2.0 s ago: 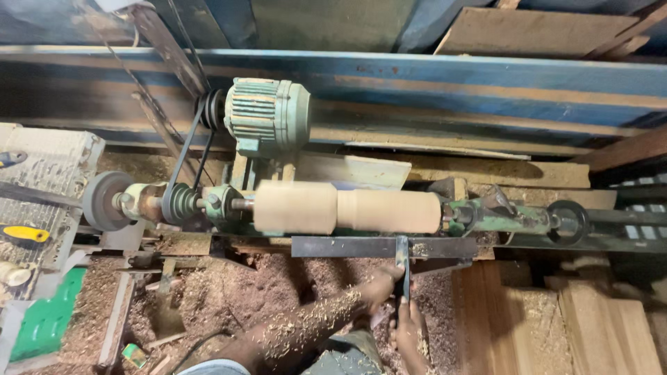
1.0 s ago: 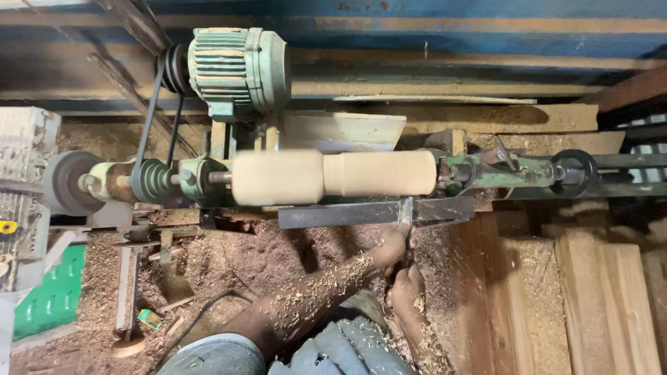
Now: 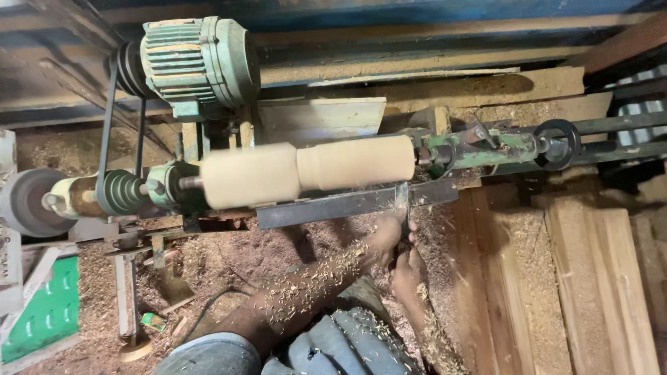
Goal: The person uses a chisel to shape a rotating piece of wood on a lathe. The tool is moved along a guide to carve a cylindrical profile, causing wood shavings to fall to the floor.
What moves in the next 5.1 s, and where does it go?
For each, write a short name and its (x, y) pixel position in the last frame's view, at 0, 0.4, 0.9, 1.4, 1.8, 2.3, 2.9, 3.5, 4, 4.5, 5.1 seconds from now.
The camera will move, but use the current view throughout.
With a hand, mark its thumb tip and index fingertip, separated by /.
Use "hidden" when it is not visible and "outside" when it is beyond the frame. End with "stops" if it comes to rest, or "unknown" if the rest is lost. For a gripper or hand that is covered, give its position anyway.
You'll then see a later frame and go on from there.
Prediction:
wide steel turning gouge: (402, 219) (392, 218) (378, 219) (368, 218) (358, 220) (347, 218) (340, 218) (344, 217) (356, 217) (370, 215) (386, 213)
left hand: (398, 215)/(412, 224) (395, 212)/(402, 217) (377, 211)/(385, 219) (365, 215)/(371, 223) (355, 213)/(365, 224) (346, 213)/(355, 225) (334, 215)/(342, 227) (339, 212)/(347, 226) (351, 213)/(359, 232) (367, 216)/(373, 229) (384, 214)/(392, 214)
right hand: (403, 249)/(395, 246) (396, 247)/(386, 250) (384, 256)/(376, 256) (369, 261)/(364, 256) (365, 262)/(360, 261) (351, 263)/(341, 265) (343, 262)/(337, 260) (347, 260)/(339, 260) (359, 260)/(355, 259) (372, 259)/(366, 262) (388, 257)/(380, 261)

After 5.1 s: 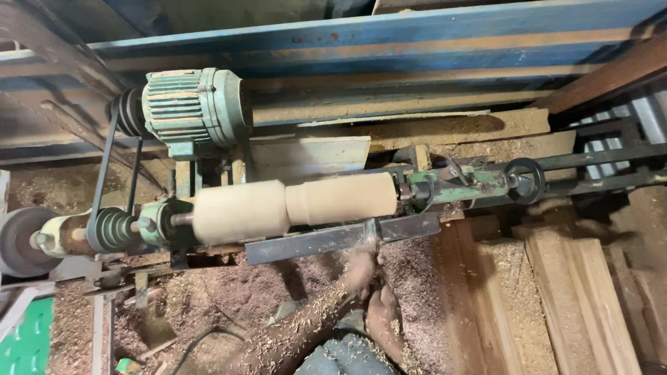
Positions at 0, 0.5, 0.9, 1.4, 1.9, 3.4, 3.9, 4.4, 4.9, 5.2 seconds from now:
wide steel turning gouge: (374, 246) (381, 243) (392, 244) (408, 239) (404, 236) (368, 234) (364, 233) (361, 233) (354, 236) (347, 237)
left hand: (373, 246)/(380, 247) (382, 238)/(389, 250) (393, 247)/(399, 251) (417, 233)/(421, 244) (409, 235)/(417, 243) (373, 236)/(379, 243) (375, 233)/(379, 243) (372, 232)/(376, 244) (366, 236)/(371, 246) (353, 233)/(364, 243)
right hand: (376, 291)/(369, 295) (385, 289)/(379, 290) (397, 288)/(389, 287) (427, 284)/(433, 267) (432, 279)/(428, 272) (389, 285)/(398, 263) (395, 280)/(394, 269) (392, 283)/(391, 270) (384, 286)/(383, 275) (374, 286)/(375, 273)

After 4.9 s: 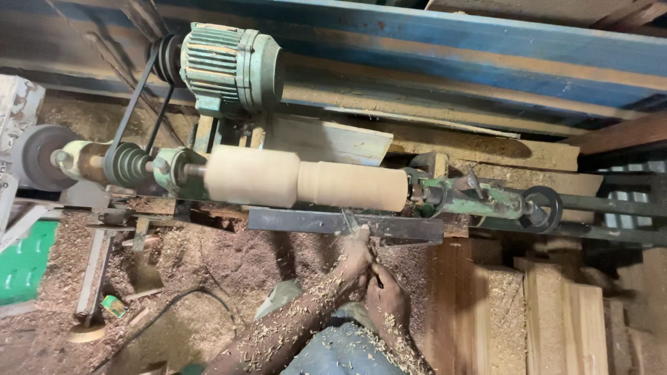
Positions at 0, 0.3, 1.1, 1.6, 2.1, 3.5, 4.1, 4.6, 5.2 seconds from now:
wide steel turning gouge: (355, 227) (348, 226) (336, 229) (325, 267) (341, 268) (363, 225) (354, 224) (344, 223) (339, 222)
left hand: (366, 230)/(369, 242) (355, 225)/(363, 237) (345, 224)/(349, 234) (296, 228)/(309, 236) (285, 227)/(294, 232) (373, 227)/(379, 235) (366, 225)/(369, 234) (355, 224)/(360, 235) (351, 225)/(356, 236)
right hand: (374, 281)/(375, 271) (364, 278)/(368, 266) (350, 274)/(355, 261) (337, 287)/(345, 272) (347, 292)/(354, 281) (374, 271)/(375, 254) (366, 268)/(368, 258) (360, 269)/(361, 260) (360, 262)/(355, 258)

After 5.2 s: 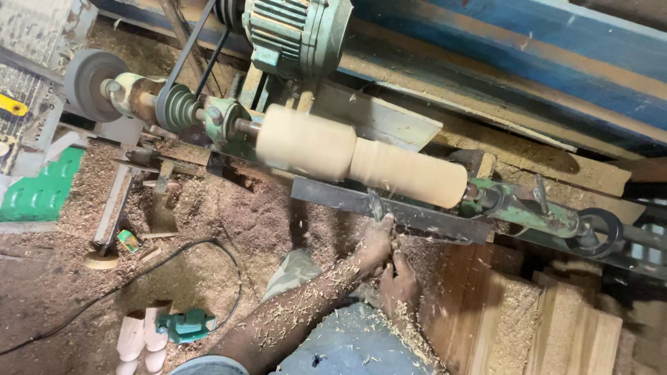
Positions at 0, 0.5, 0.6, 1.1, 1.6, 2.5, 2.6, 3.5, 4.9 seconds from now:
wide steel turning gouge: (378, 211) (377, 210) (377, 210) (375, 210) (372, 208) (376, 212) (380, 215) (457, 237) (468, 256)
left hand: (389, 217)/(393, 229) (386, 210)/(389, 227) (386, 210)/(389, 227) (382, 215)/(385, 232) (378, 214)/(379, 230) (379, 219)/(380, 232) (383, 223)/(383, 236) (444, 237)/(443, 254) (447, 241)/(448, 256)
right hand: (395, 257)/(389, 251) (385, 264)/(390, 245) (384, 264)/(386, 249) (377, 267)/(384, 252) (372, 268)/(378, 253) (374, 271)/(379, 257) (377, 274)/(380, 262) (434, 286)/(433, 276) (442, 296)/(452, 276)

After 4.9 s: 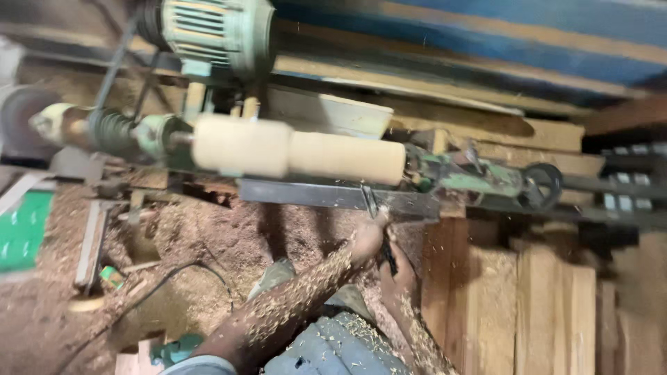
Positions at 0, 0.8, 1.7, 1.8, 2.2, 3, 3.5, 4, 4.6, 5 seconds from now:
wide steel turning gouge: (377, 221) (379, 248) (417, 197) (416, 206) (416, 206) (416, 206) hidden hidden hidden hidden
dark flat chisel: hidden (356, 226) (356, 226) (356, 226) (368, 227) (321, 250) (302, 279) (319, 215) (308, 214) (301, 209)
left hand: (387, 211)/(393, 225) (382, 338)/(386, 326) (377, 347)/(383, 336) (370, 343)/(376, 331) (276, 269)/(289, 252) (296, 235)/(313, 218) (278, 242)/(301, 255) (319, 206)/(330, 216) (309, 207)/(322, 221) (303, 208)/(315, 220)
right hand: (387, 264)/(393, 243) (384, 287)/(398, 267) (390, 232)/(402, 218) (359, 250)/(366, 239) (334, 246)/(347, 235) (353, 284)/(354, 260) (324, 299)/(321, 301) (328, 253)/(328, 245) (317, 256)/(313, 246) (313, 251)/(306, 245)

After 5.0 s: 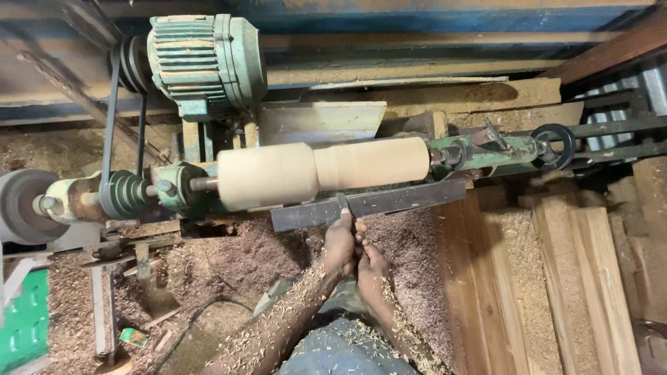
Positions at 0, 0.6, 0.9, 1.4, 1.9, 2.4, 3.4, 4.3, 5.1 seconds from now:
dark flat chisel: (346, 213) (360, 209) (355, 206) (352, 205) (348, 205) (343, 207) (356, 207) (347, 209) (342, 210)
left hand: (344, 212)/(359, 221) (357, 207)/(372, 219) (353, 207)/(368, 217) (348, 206)/(364, 214) (346, 207)/(363, 217) (341, 210)/(357, 221) (354, 210)/(369, 219) (348, 214)/(362, 221) (340, 212)/(361, 221)

